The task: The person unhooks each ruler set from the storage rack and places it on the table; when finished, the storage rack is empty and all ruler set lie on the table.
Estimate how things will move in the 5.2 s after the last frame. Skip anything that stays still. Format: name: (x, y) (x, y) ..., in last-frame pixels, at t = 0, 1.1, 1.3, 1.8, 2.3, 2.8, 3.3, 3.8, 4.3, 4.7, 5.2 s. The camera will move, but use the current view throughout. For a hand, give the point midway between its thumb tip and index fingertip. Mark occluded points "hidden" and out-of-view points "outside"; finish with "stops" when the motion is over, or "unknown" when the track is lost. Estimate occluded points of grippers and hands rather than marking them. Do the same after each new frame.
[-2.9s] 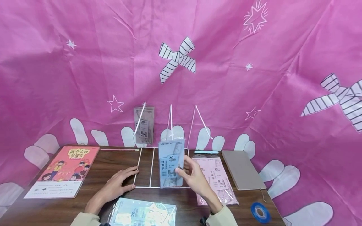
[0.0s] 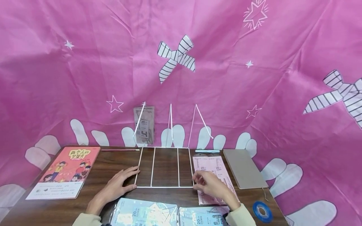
grey packaged ruler set: (144, 126) (144, 126) (144, 126) (144, 126) (144, 126) (147, 126) (146, 127) (144, 132) (143, 135) (141, 138) (140, 142)
left hand: (140, 180) (140, 180) (139, 178) (138, 155) (138, 136) (142, 135) (144, 135) (141, 140) (140, 144) (139, 146) (138, 150)

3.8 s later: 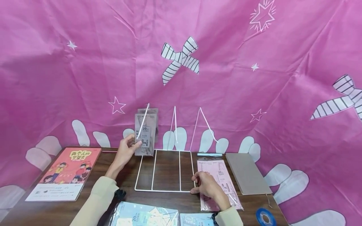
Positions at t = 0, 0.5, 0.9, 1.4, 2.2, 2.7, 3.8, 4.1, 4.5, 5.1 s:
grey packaged ruler set: (145, 134) (145, 138) (143, 141) (142, 145) (140, 150) (139, 155) (137, 163) (137, 164) (135, 166) (118, 163)
left hand: (143, 142) (141, 146) (140, 149) (139, 153) (137, 158) (137, 162) (135, 170) (134, 172) (132, 174) (115, 171)

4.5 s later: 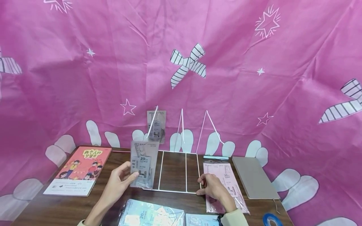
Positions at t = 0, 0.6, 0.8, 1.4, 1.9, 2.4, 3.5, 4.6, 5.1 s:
grey packaged ruler set: (144, 164) (128, 161) (123, 162) (115, 171) (112, 181) (110, 178) (114, 169) stops
left hand: (140, 172) (125, 169) (119, 169) (109, 176) (105, 180) (104, 178) (144, 142) (156, 136) (154, 139)

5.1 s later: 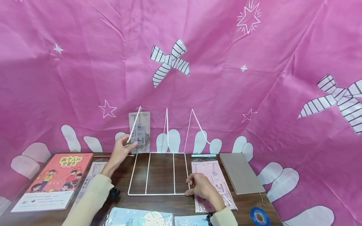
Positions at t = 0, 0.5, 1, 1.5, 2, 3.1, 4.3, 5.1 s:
grey packaged ruler set: (140, 132) (138, 135) (137, 139) (136, 144) (134, 149) (130, 162) (119, 173) (115, 178)
left hand: (139, 142) (136, 145) (135, 150) (134, 153) (132, 158) (128, 173) (117, 183) (112, 186)

